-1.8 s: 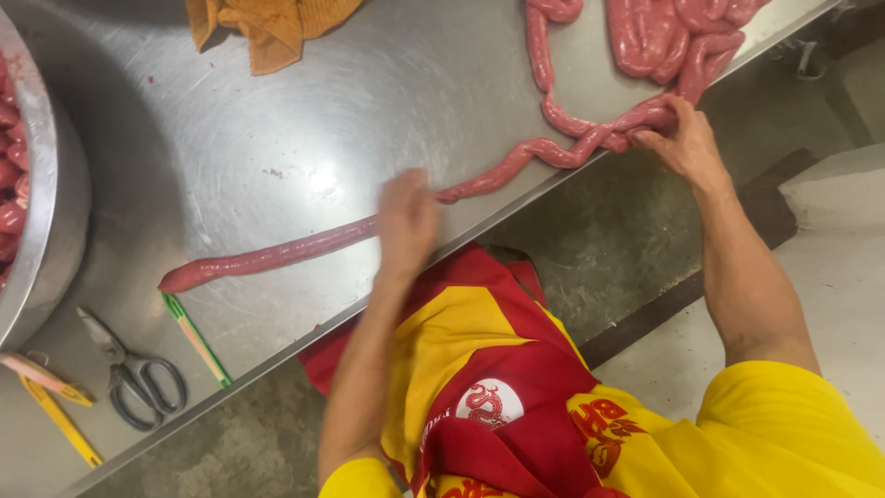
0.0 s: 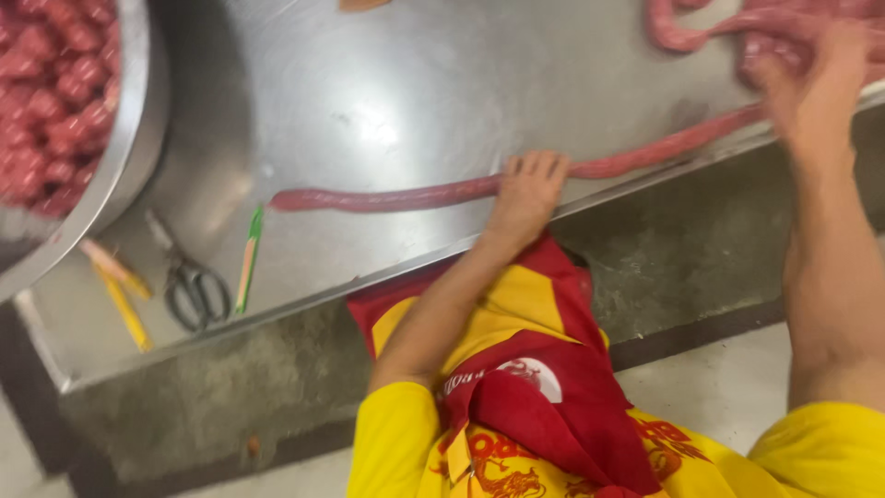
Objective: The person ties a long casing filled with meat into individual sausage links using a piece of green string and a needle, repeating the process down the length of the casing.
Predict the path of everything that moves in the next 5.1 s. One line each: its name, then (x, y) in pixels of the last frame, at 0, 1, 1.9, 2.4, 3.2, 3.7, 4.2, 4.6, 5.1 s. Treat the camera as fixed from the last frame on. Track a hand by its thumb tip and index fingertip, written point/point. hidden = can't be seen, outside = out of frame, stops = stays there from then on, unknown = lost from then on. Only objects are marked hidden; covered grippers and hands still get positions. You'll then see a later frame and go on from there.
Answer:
long red meat-filled sausage casing: (595, 167) (465, 203) (505, 201) (456, 214) (464, 223) (481, 209) (510, 206) (470, 213) (472, 211)
green netting needle with string: (249, 259) (192, 288) (326, 298) (337, 345) (225, 315) (210, 363) (493, 134) (385, 144) (310, 173)
left hand: (555, 186)/(564, 154) (232, 299)/(213, 282) (340, 319)/(338, 309) (346, 352)/(345, 336) (256, 328)/(247, 317) (252, 350)/(248, 339) (461, 186)/(457, 161) (384, 168)/(381, 146) (327, 195)/(317, 179)

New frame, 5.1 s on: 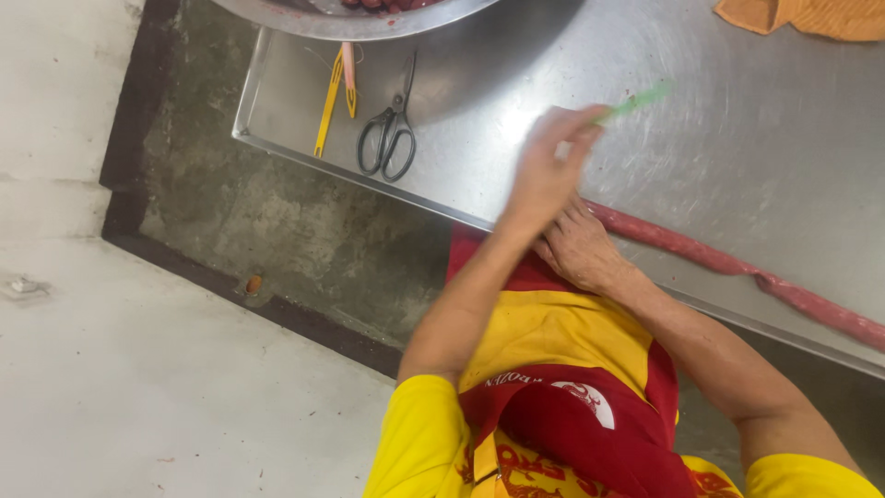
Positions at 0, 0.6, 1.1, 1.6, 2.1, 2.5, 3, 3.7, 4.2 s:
long red meat-filled sausage casing: (678, 243) (675, 259) (681, 242) (683, 241) (702, 252) (696, 246) (706, 242) (697, 248) (699, 245)
green netting needle with string: (618, 111) (517, 132) (491, 138) (363, 430) (366, 261) (595, 172) (701, 164) (595, 230) (521, 323)
left hand: (604, 138)/(612, 120) (515, 172)/(523, 144) (511, 155)/(512, 145) (418, 406)/(450, 387) (390, 271)/(396, 231) (557, 204)/(561, 175) (660, 196)/(652, 182) (583, 228)/(590, 213) (544, 340)/(565, 327)
right hand: (534, 245)/(531, 203) (550, 229)/(543, 202) (533, 206)/(550, 183) (539, 201)/(552, 196) (553, 183)/(557, 179) (583, 200)/(587, 187) (574, 223)/(570, 197) (565, 213)/(574, 206) (564, 208)/(571, 201)

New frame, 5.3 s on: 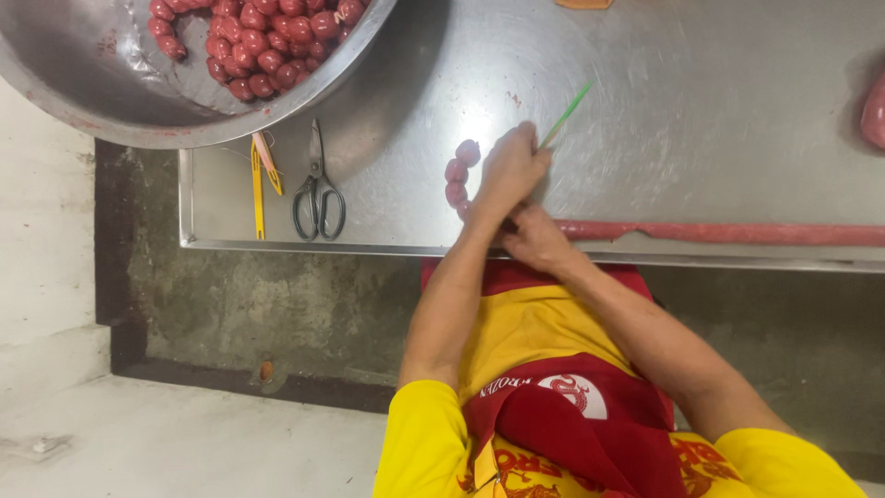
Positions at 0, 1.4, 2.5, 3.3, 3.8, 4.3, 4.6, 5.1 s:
long red meat-filled sausage casing: (595, 230) (594, 234) (596, 237) (589, 231) (591, 234) (629, 237) (569, 240) (588, 234)
green netting needle with string: (557, 126) (351, 276) (459, 200) (458, 297) (433, 224) (420, 274) (526, 165) (612, 128)
left hand: (543, 153)/(531, 144) (376, 296)/(381, 274) (443, 232)/(446, 209) (472, 287)/(477, 270) (436, 263)/(444, 240) (402, 308)/(399, 297) (459, 173)/(467, 173) (562, 174)/(554, 165)
right hand: (492, 233)/(480, 208) (482, 219)/(485, 212) (509, 240)/(502, 213) (491, 238)/(507, 223) (492, 220)/(495, 212) (532, 231)/(541, 211) (478, 225)/(481, 210) (506, 237)/(496, 212)

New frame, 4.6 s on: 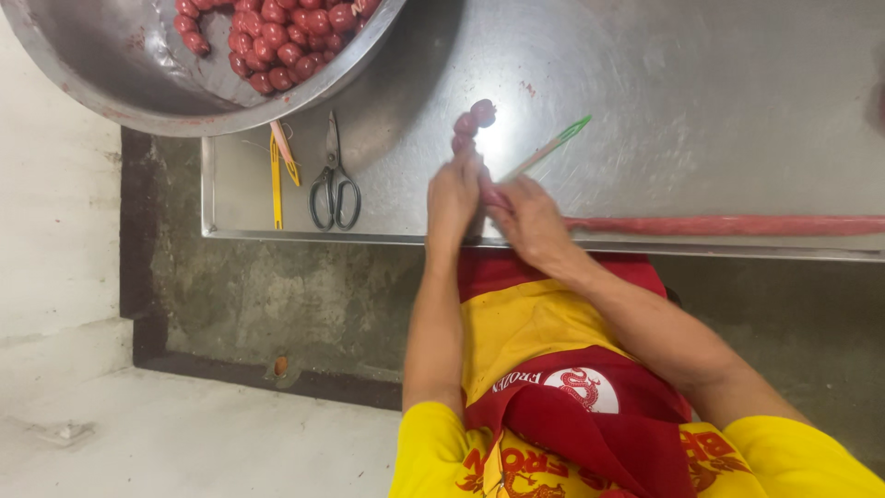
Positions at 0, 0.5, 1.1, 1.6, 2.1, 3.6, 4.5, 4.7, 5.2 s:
long red meat-filled sausage casing: (588, 224) (607, 219) (601, 218) (606, 213) (606, 211) (645, 224) stops
green netting needle with string: (545, 149) (633, 108) (480, 149) (359, 409) (122, 419) (387, 265) (502, 199) (550, 180) (594, 280)
left hand: (478, 157)/(485, 158) (581, 156)/(572, 147) (488, 177)/(487, 164) (430, 388)/(447, 388) (206, 407)/(236, 375) (402, 289)/(412, 291) (485, 224)/(484, 207) (524, 198)/(523, 176) (585, 286)/(583, 274)
right hand: (496, 210)/(499, 195) (523, 223)/(513, 198) (503, 217)/(512, 193) (503, 215)/(521, 197) (507, 204)/(518, 194) (536, 174)/(530, 186) (541, 185)/(542, 174) (541, 191)/(535, 185) (532, 205)/(525, 219)

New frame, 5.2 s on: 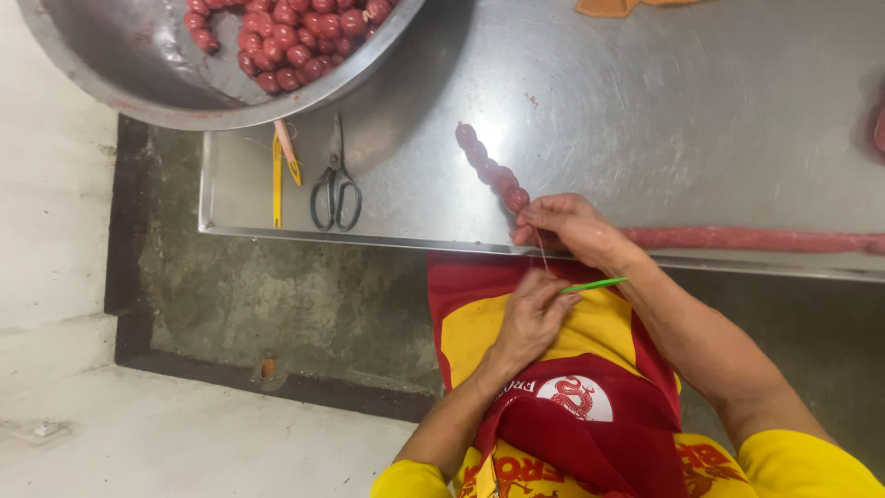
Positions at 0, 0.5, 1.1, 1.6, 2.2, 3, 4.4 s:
long red meat-filled sausage casing: (636, 238) (649, 229) (641, 233) (605, 236) (635, 235) (589, 226) (573, 230)
green netting needle with string: (588, 286) (477, 263) (537, 227) (330, 263) (522, 211) (469, 135) (471, 202)
left hand: (578, 293)/(576, 280) (462, 270)/(464, 258) (542, 259)/(544, 244) (354, 268)/(371, 260) (504, 217)/(505, 200) (480, 163)/(479, 151) (466, 206)/(472, 194)
right hand: (528, 211)/(520, 224) (546, 178)/(534, 177) (529, 206)/(513, 219) (506, 198)/(518, 184) (551, 216)/(558, 193) (507, 227)/(501, 198) (484, 223)/(497, 205)

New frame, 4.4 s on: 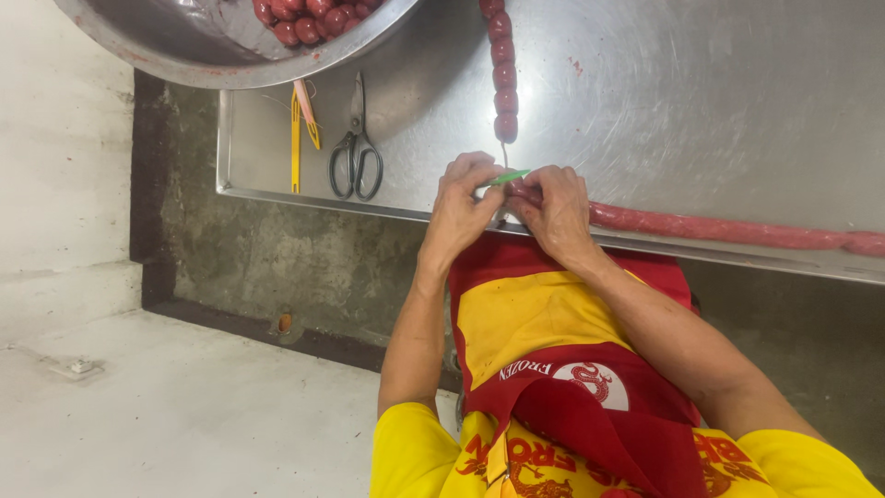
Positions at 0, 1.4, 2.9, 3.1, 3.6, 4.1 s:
long red meat-filled sausage casing: (606, 216) (659, 225) (624, 224) (626, 219) (626, 217) (680, 230)
green netting needle with string: (501, 180) (409, 220) (493, 162) (457, 213) (171, 489) (537, 219)
left hand: (495, 183)/(502, 172) (409, 256)/(407, 245) (503, 181)/(502, 176) (494, 243)/(503, 244) (225, 460)/(287, 423) (515, 233)/(520, 215)
right hand: (511, 203)/(526, 185) (557, 207)/(575, 188) (530, 222)/(546, 197) (532, 217)/(548, 203) (528, 201)/(541, 198) (584, 214)/(593, 191)

